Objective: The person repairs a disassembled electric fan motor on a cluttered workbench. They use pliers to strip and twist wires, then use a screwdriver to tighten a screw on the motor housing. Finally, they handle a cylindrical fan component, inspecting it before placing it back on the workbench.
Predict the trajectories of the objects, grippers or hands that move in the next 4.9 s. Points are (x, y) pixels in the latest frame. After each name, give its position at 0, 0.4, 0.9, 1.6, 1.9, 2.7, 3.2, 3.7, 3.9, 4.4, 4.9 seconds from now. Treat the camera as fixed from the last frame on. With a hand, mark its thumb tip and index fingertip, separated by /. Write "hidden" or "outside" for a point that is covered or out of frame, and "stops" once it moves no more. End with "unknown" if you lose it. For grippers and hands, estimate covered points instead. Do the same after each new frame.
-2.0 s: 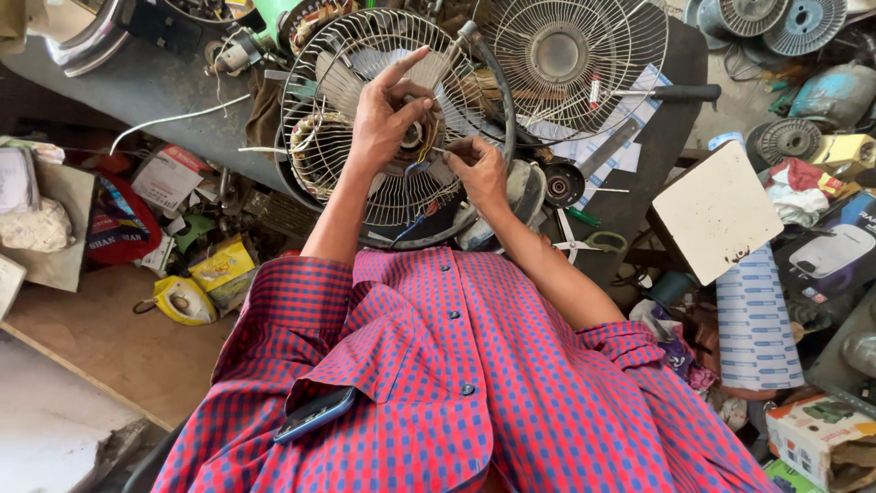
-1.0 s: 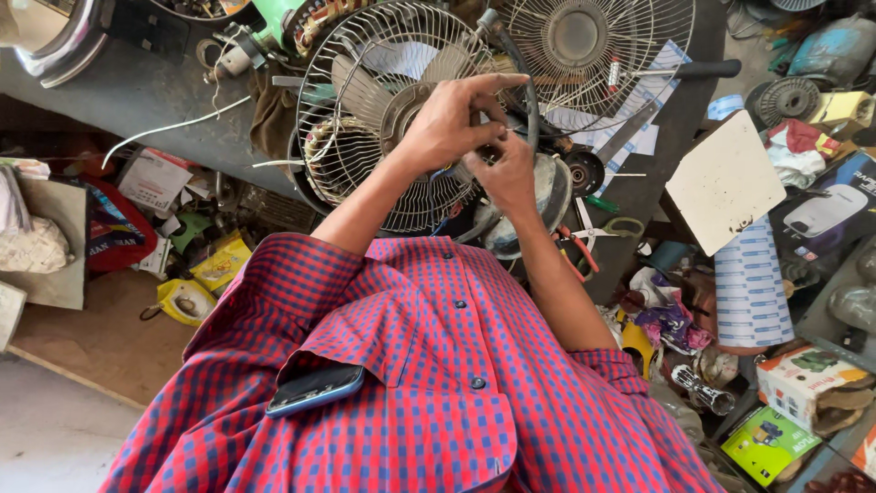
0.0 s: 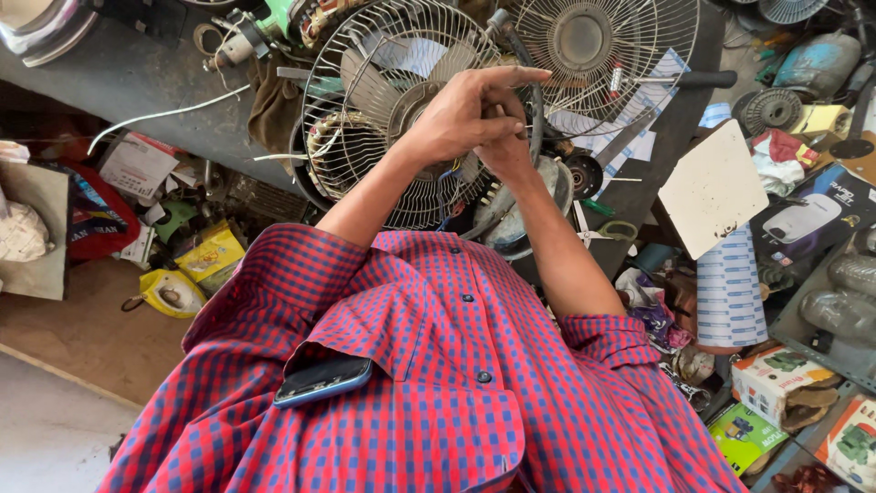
short white wire sleeve: (526, 127) (528, 145) (532, 139) (569, 119) (577, 95) (598, 32) stops
yellow and blue motor lead wires: (456, 164) (475, 124) (482, 140) (475, 151) (478, 147) (477, 155) (490, 134) (489, 134) (489, 147) (472, 146) (481, 141)
left hand: (514, 132)/(550, 71) (482, 126)/(508, 59) (474, 134)/(512, 86) (470, 131)/(508, 78) (469, 142)/(510, 84) (471, 148)/(509, 90) (470, 148)/(502, 78) (472, 144)/(486, 69) (473, 144)/(496, 79) (468, 153)/(489, 108) (487, 140)/(488, 133)
right hand: (469, 125)/(475, 111) (488, 129)/(491, 123) (498, 131)/(508, 129) (573, 125)/(575, 123) (576, 127)/(605, 107) (479, 162)/(486, 157) (509, 130)/(506, 121) (515, 132)/(514, 122) (511, 166)/(507, 156) (483, 154)/(481, 139) (493, 154)/(488, 124)

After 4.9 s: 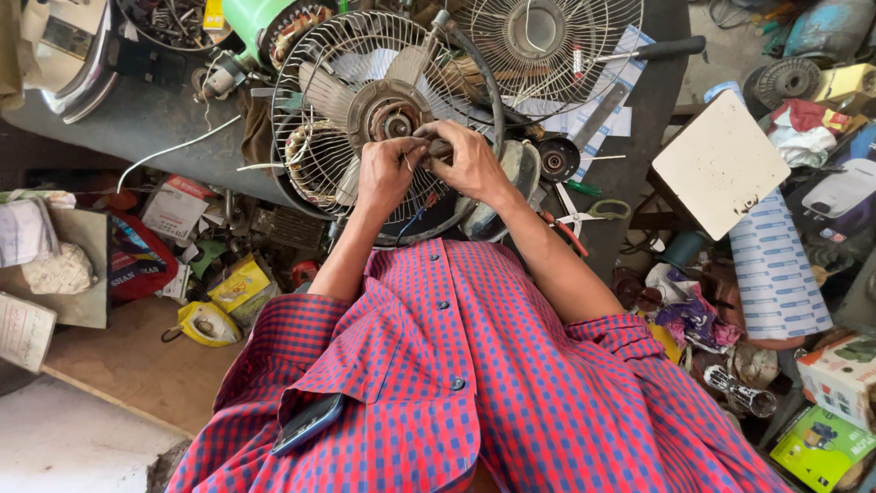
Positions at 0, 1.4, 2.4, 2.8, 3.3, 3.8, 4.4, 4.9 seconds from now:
yellow and blue motor lead wires: (418, 148) (437, 146) (448, 144) (439, 141) (437, 139) (436, 140) (437, 138) (445, 142)
left hand: (422, 146)/(424, 140) (417, 135)/(407, 144) (458, 126)/(445, 127) (459, 105)/(445, 103) (451, 102)/(437, 114) (452, 97)/(438, 113) (470, 94)/(454, 104) (482, 102)/(464, 105)
right hand: (431, 159)/(421, 131) (454, 147)/(447, 116) (458, 146)/(461, 131) (458, 138)/(461, 125) (442, 129)/(445, 126) (447, 128)/(449, 122) (450, 132)/(452, 128) (449, 129)/(456, 133)

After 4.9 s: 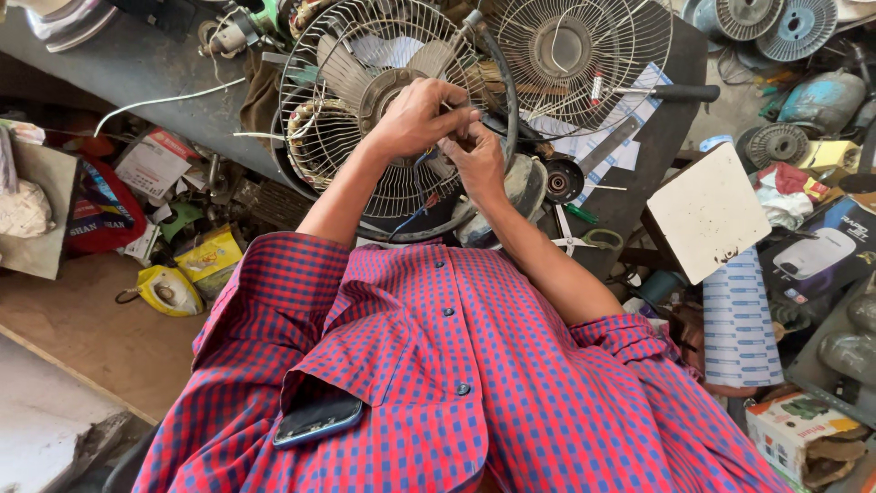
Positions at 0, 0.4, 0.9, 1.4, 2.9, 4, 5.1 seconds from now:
yellow and blue motor lead wires: (434, 148) (439, 146) (434, 144) (420, 142) (420, 137) (415, 141) (414, 151)
left hand: (475, 115)/(458, 114) (461, 103)/(443, 118) (435, 127)/(430, 111) (415, 118)/(449, 89) (419, 133)/(451, 90) (415, 126)/(453, 85) (411, 114)/(451, 65)
right hand: (441, 136)/(447, 141) (448, 141)/(451, 136) (444, 140)/(447, 135) (431, 140)/(437, 135) (430, 131)/(436, 125) (415, 144)/(427, 136) (429, 152)/(431, 139)

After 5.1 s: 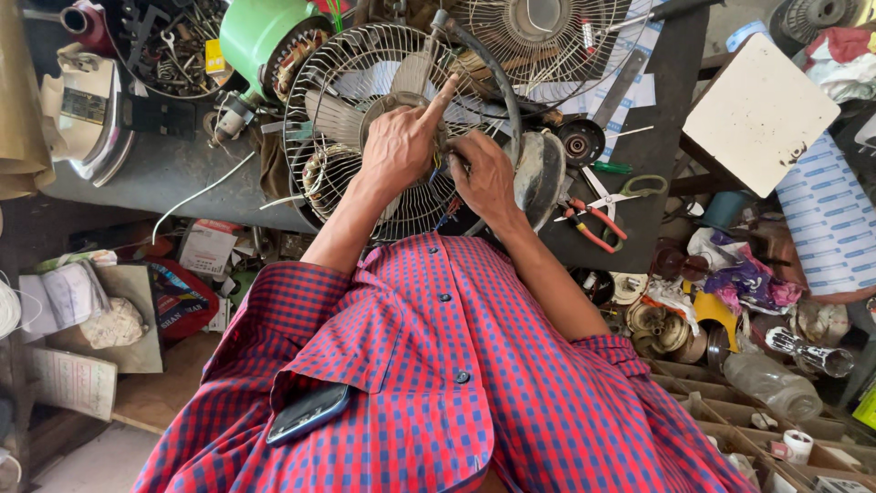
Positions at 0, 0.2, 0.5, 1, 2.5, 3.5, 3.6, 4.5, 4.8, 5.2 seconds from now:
yellow and blue motor lead wires: (439, 163) (440, 162) (439, 162) (434, 163) (471, 137) (472, 129) (473, 127) (469, 118) stops
left hand: (425, 130)/(449, 71) (426, 132)/(444, 73) (428, 128)/(447, 69) (418, 141)/(433, 76) (458, 138)/(453, 147) (479, 134)/(481, 135) (479, 132)/(477, 132) (475, 118)/(468, 121) stops
right hand: (453, 159)/(451, 146) (455, 153)/(449, 143) (457, 155)/(447, 144) (450, 157)/(449, 147) (482, 140)/(484, 128) (491, 133)/(488, 124) (491, 133)/(489, 122) (476, 109)/(469, 103) (480, 116)/(468, 110) (479, 111)/(468, 111)

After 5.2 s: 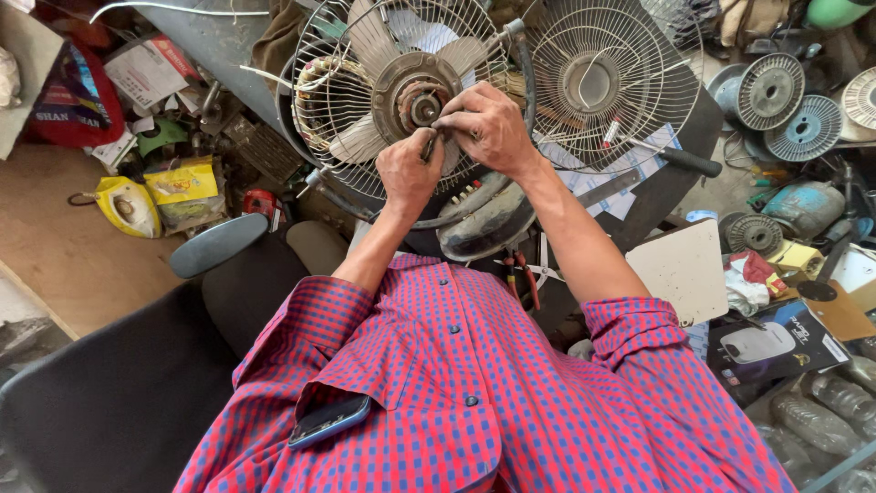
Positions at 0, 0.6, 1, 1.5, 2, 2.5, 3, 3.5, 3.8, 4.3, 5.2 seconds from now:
green-handled scissors: (545, 268) (545, 268) (545, 268) (545, 268) (545, 268) (545, 268) (545, 268) (574, 280) (566, 284) (545, 296) (487, 291)
yellow and blue motor lead wires: (434, 129) (440, 131) (439, 133) (442, 136) (442, 136) (445, 137) (455, 142) (462, 143) (460, 147) (456, 133) (437, 132)
left hand: (440, 138)/(432, 136) (443, 140)/(434, 141) (442, 140)/(434, 141) (430, 140)/(423, 121) (431, 149)/(412, 90) (429, 150)/(398, 87) (447, 161)/(450, 111) (452, 161)/(447, 98) (449, 158)/(443, 93) (446, 138)/(485, 92) (476, 114)/(519, 97)
right hand: (449, 130)/(439, 122) (450, 136)/(449, 122) (448, 134)/(452, 129) (461, 133)/(471, 128) (446, 129)/(466, 128) (447, 136)/(462, 126) (586, 194)/(587, 189) (550, 304)/(578, 275) (548, 306)/(570, 275) (528, 318)/(555, 286) (452, 306)/(493, 297)

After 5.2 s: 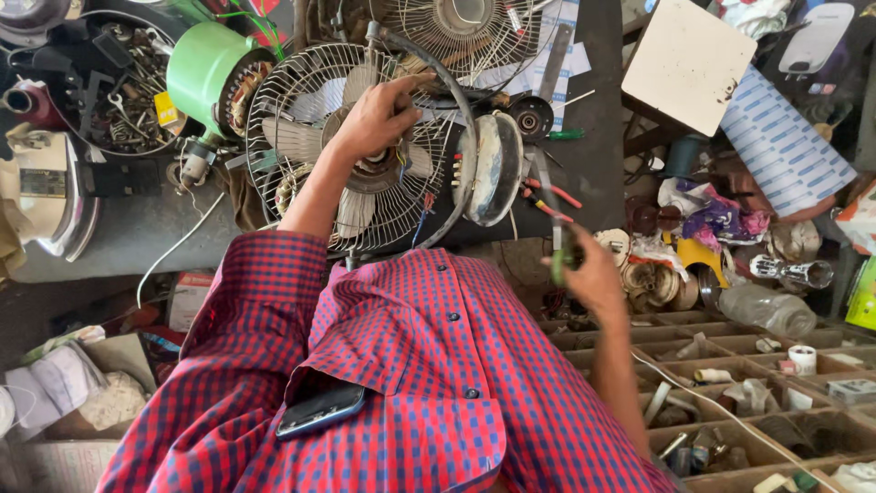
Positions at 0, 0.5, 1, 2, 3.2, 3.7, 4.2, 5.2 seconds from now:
green-handled scissors: (556, 226) (426, 203) (417, 204) (414, 207) stops
left hand: (415, 117)/(430, 72) (422, 124)/(446, 86) (423, 120)/(446, 83) (428, 127)/(455, 93) (427, 124)/(453, 89) (427, 124)/(453, 92) (431, 126)/(452, 93) (434, 131)/(457, 103)
right hand: (541, 262)/(567, 225) (422, 233)/(445, 192) (409, 232)/(431, 197) (407, 236)/(429, 199) (415, 236)/(424, 207) (410, 230)/(418, 200) stops

